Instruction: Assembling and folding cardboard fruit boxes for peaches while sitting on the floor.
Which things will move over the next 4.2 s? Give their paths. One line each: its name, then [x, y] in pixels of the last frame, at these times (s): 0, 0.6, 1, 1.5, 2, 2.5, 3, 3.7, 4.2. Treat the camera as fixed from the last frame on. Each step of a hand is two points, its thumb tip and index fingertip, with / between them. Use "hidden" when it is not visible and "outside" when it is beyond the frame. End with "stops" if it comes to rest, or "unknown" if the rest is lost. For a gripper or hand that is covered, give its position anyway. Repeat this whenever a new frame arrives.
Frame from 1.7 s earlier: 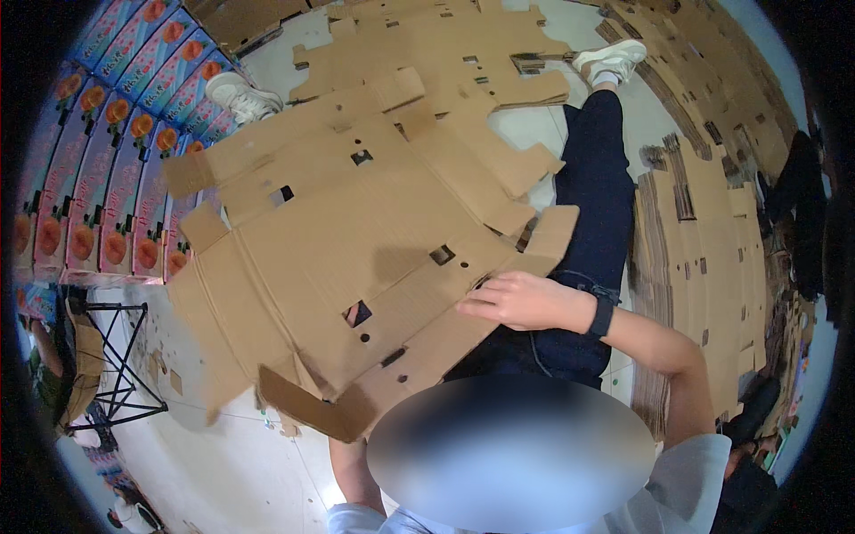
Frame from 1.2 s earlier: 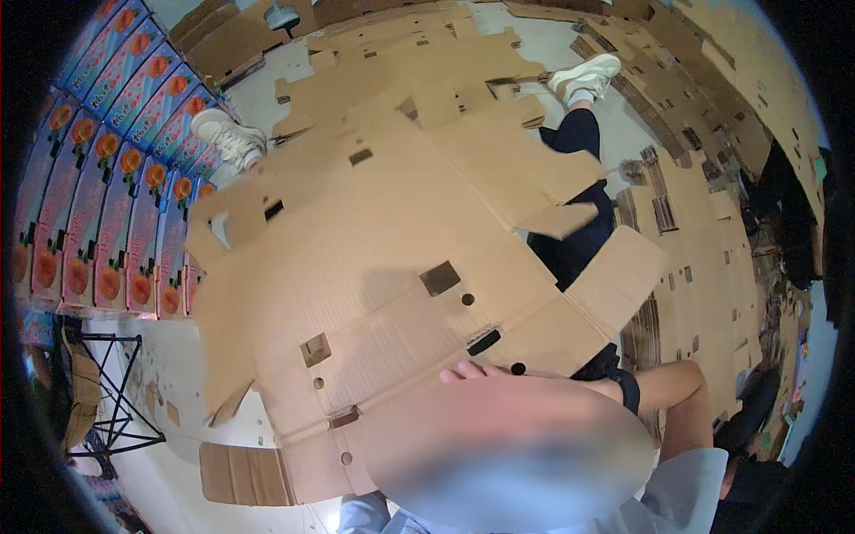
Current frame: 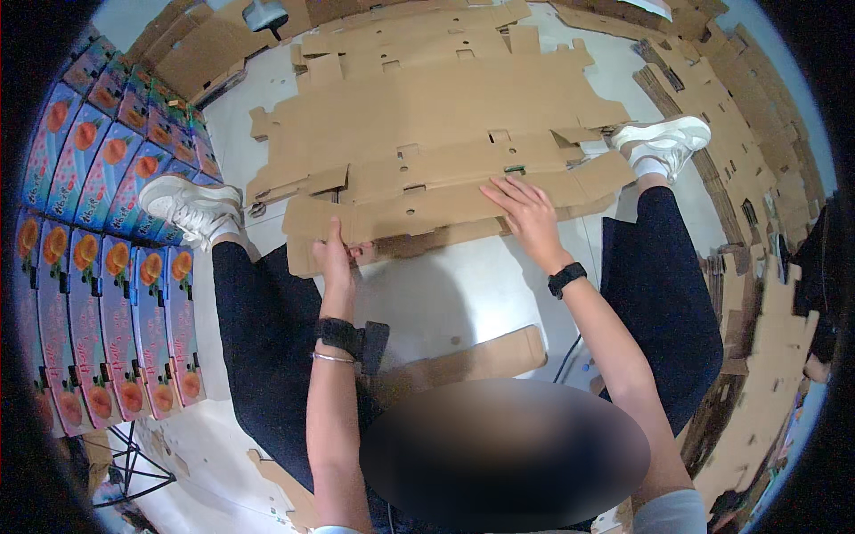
flat brown die-cut cardboard sheet: [434, 120] [425, 119] [429, 114] [431, 115] [430, 115] [417, 124] stops
stack of printed peach boxes: [104, 327] [104, 327] [104, 327] [104, 327] [104, 327] [104, 327] [123, 335] [127, 329] [124, 343]
left hand: [337, 213]/[349, 222] [317, 239]/[322, 243] [331, 235]/[342, 243] [321, 252]/[296, 269] [335, 258]/[289, 258] [200, 379]/[186, 364] [201, 367]/[172, 359] [187, 376]/[179, 361] [213, 384]/[205, 382]
right hand: [504, 215]/[485, 187] [480, 231]/[463, 194] [513, 232]/[504, 180] [578, 217]/[565, 166] [587, 230]/[565, 172] [533, 323]/[520, 293] [522, 324]/[527, 319] stops

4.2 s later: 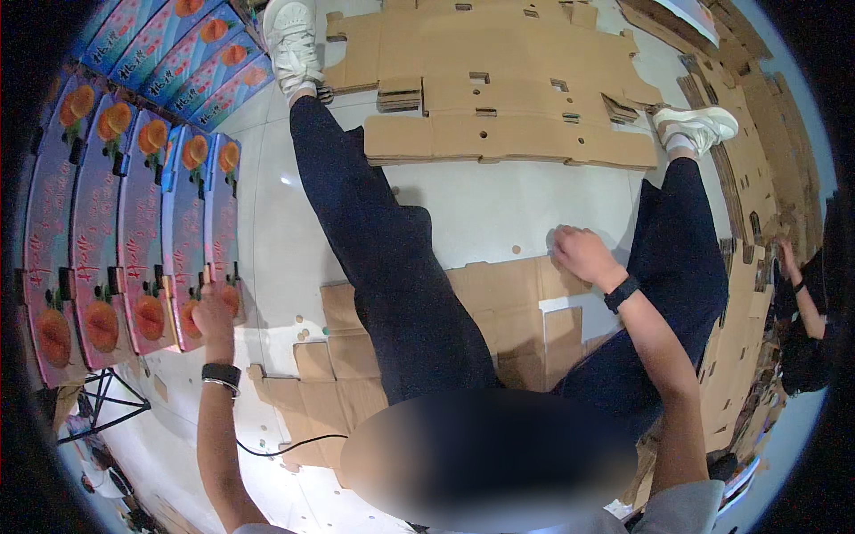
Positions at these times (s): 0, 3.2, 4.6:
stack of printed peach boxes: [127, 234] [59, 391] [59, 391]
right hand: [558, 251]/[563, 246] [516, 281]/[520, 256] [498, 226]/[486, 181]

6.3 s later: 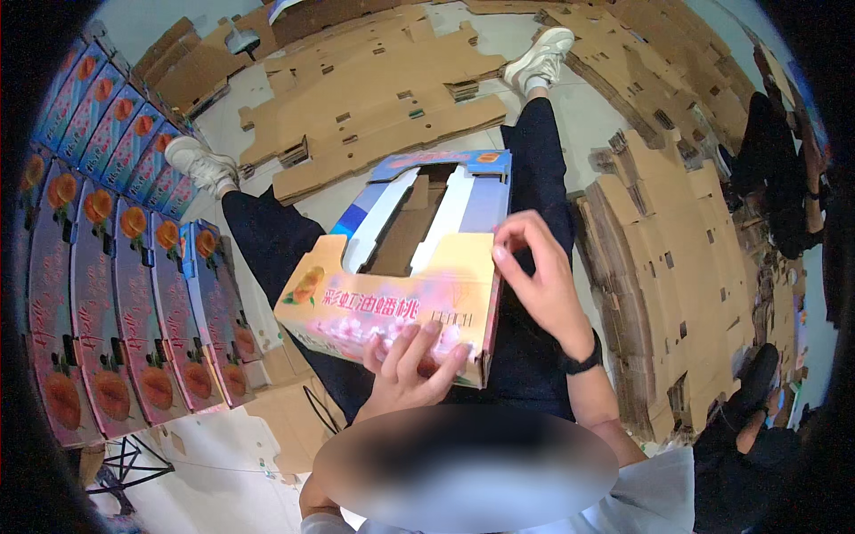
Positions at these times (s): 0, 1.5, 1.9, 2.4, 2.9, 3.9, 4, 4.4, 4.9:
colorful peach box with yellow and blue end flaps: [407, 254] [423, 271] [419, 277] [421, 301] [421, 302] [418, 300] [419, 300] [411, 292] [410, 294]
left hand: [448, 360]/[466, 348] [406, 202]/[389, 172] [393, 208]/[393, 179] [411, 220]/[409, 195] [408, 216]/[408, 196] [409, 217]/[409, 191] [408, 217]/[410, 190] [472, 240]/[472, 238] [494, 326]/[476, 325]
right hand: [497, 250]/[504, 237] [462, 207]/[474, 181] [461, 211]/[465, 190] [465, 229]/[474, 210] [470, 228]/[470, 209] [476, 270]/[473, 273] [478, 278]/[476, 286] [486, 302]/[482, 312] [494, 319]/[482, 316]

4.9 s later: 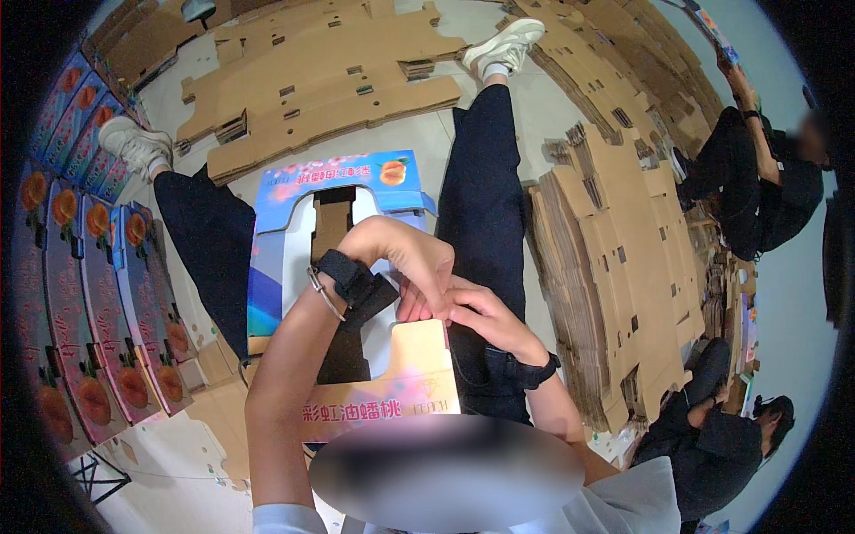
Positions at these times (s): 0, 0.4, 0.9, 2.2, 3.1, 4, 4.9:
colorful peach box with yellow and blue end flaps: [350, 287] [347, 286] [349, 285] [353, 295] [335, 284] [265, 304] [276, 301]
left hand: [444, 323]/[422, 321] [442, 328]/[420, 324] [440, 330]/[422, 327] [432, 293]/[463, 286] [349, 79]/[367, 69] [290, 226]/[260, 224] [377, 231]/[353, 229]
right hand: [443, 315]/[429, 312] [446, 298]/[434, 316] [443, 304]/[431, 319] [426, 303]/[457, 312] [431, 294]/[410, 233] [349, 408]/[282, 370] [399, 310]/[360, 311]

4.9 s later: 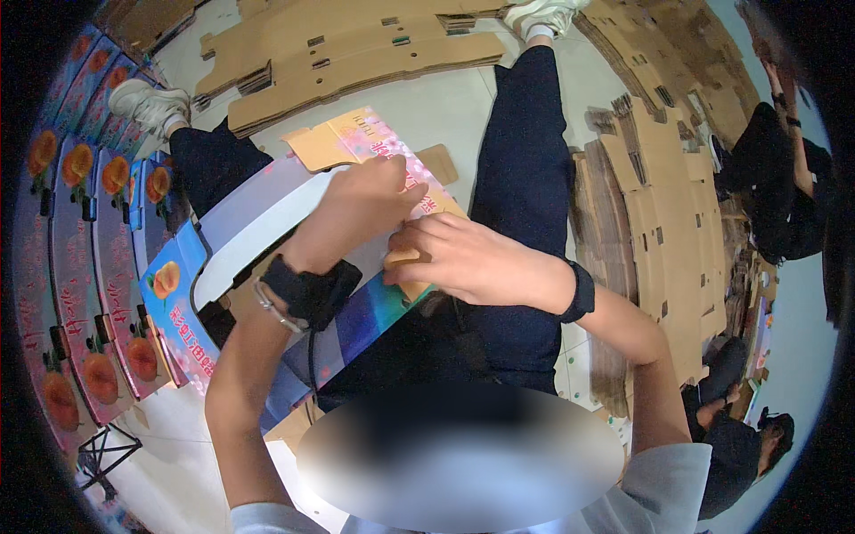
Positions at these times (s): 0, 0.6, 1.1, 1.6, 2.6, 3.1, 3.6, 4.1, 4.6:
colorful peach box with yellow and blue end flaps: [301, 260] [311, 265] [312, 270] [312, 269] [311, 267] [313, 265] [314, 260] [325, 260] [345, 225]
left hand: [418, 186]/[390, 183] [409, 215]/[362, 212] [438, 246]/[434, 234] [438, 243]/[430, 231] [432, 237]/[420, 231] [434, 237]/[416, 232] [425, 227]/[418, 232] [442, 230]/[410, 243] [337, 190]/[347, 210]
right hand: [438, 275]/[396, 274] [432, 310]/[394, 308] [422, 324]/[410, 317] [421, 329]/[411, 322] [417, 329]/[409, 320] [421, 323]/[415, 316] [426, 341]/[372, 311] [417, 316]/[367, 267] [430, 279]/[379, 230]

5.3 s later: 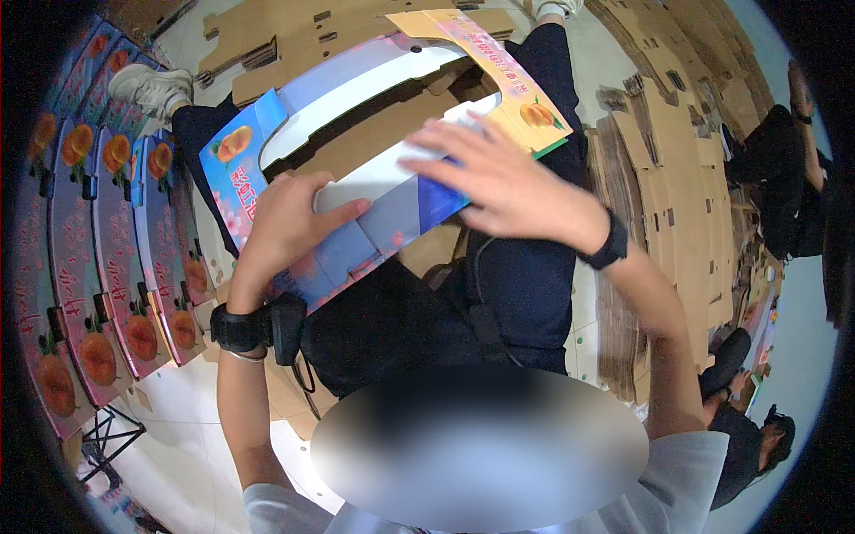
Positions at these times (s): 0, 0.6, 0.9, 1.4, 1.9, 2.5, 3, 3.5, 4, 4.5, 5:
left hand: [359, 208]/[329, 195] [361, 192]/[325, 202] [360, 194]/[327, 205] [358, 193]/[329, 205] [354, 187]/[327, 206] [350, 181]/[330, 204] [335, 174]/[317, 204] [348, 189]/[326, 204] [350, 189]/[329, 198] [342, 178]/[324, 191] [102, 267]/[134, 265]
right hand: [461, 208]/[409, 169] [364, 226]/[375, 224] [363, 243]/[381, 244] [369, 261]/[385, 258] [367, 271]/[384, 263] [350, 250]/[387, 257] [334, 240]/[371, 261] [375, 240]/[391, 239] [532, 81]/[539, 55] [519, 90]/[531, 66] [525, 91]/[535, 66]

